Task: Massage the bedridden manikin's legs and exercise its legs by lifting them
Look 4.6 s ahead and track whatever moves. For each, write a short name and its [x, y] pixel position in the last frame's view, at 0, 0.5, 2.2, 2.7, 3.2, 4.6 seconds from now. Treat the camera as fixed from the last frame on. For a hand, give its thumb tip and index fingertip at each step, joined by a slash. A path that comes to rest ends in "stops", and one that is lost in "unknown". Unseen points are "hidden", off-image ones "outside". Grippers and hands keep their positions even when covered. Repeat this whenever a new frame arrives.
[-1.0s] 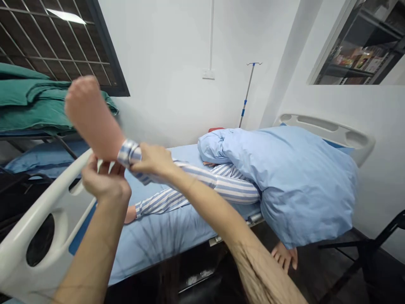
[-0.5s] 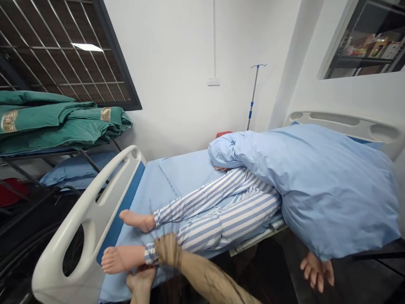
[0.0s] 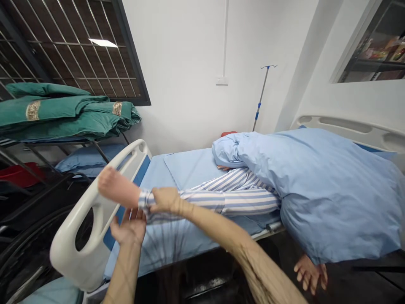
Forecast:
manikin's left leg in striped pajamas: [199, 202] [243, 144] [211, 226] stops
manikin's right leg in striped pajamas: [215, 183] [215, 183] [215, 183] [215, 183] hidden [246, 157]
left hand: [120, 211]/[132, 210] [184, 67]/[207, 71] unknown
right hand: [150, 206]/[153, 195] [225, 93]/[223, 103] [164, 248]/[162, 230] [201, 223]/[200, 215] [211, 208]/[207, 209] [207, 190]/[212, 177]

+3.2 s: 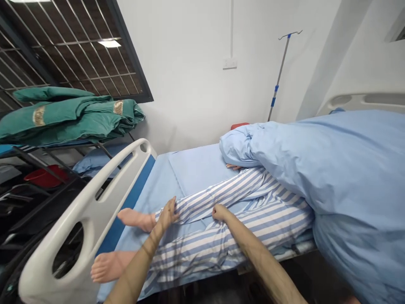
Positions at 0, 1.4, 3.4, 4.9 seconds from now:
manikin's right leg in striped pajamas: hidden [266, 166] [212, 185] [232, 196]
right hand: [218, 218]/[213, 219] [212, 197]/[218, 180] [251, 182]/[242, 179] [250, 181]/[242, 179]

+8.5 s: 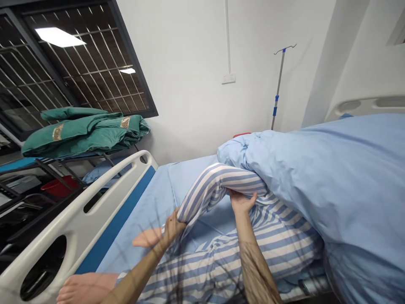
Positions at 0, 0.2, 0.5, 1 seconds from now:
manikin's right leg in striped pajamas: [214, 177] [216, 174] [213, 176] [200, 199]
right hand: [254, 190]/[242, 183] [256, 189]/[243, 182] [254, 189]/[241, 182] [240, 190]/[235, 189]

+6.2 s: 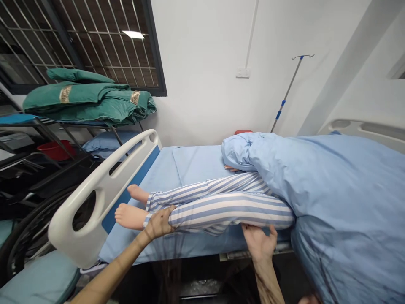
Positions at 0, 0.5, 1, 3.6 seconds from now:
manikin's left leg in striped pajamas: [218, 210] [244, 192] [230, 198] [222, 198]
left hand: [170, 227]/[177, 211] [210, 225]/[210, 213] [186, 219]/[189, 203] [169, 211]/[174, 192]
right hand: [270, 222]/[259, 215] [289, 211]/[277, 201] [279, 213]/[268, 204] [268, 207]/[257, 205]

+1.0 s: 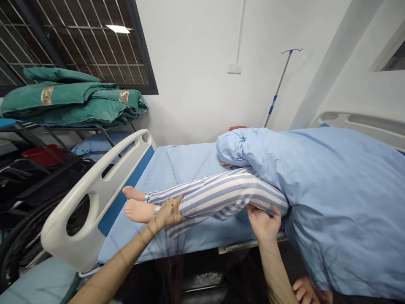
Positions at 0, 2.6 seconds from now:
left hand: [183, 217]/[185, 201] [166, 209]/[170, 191]
right hand: [271, 204]/[261, 196] [261, 200]/[251, 198]

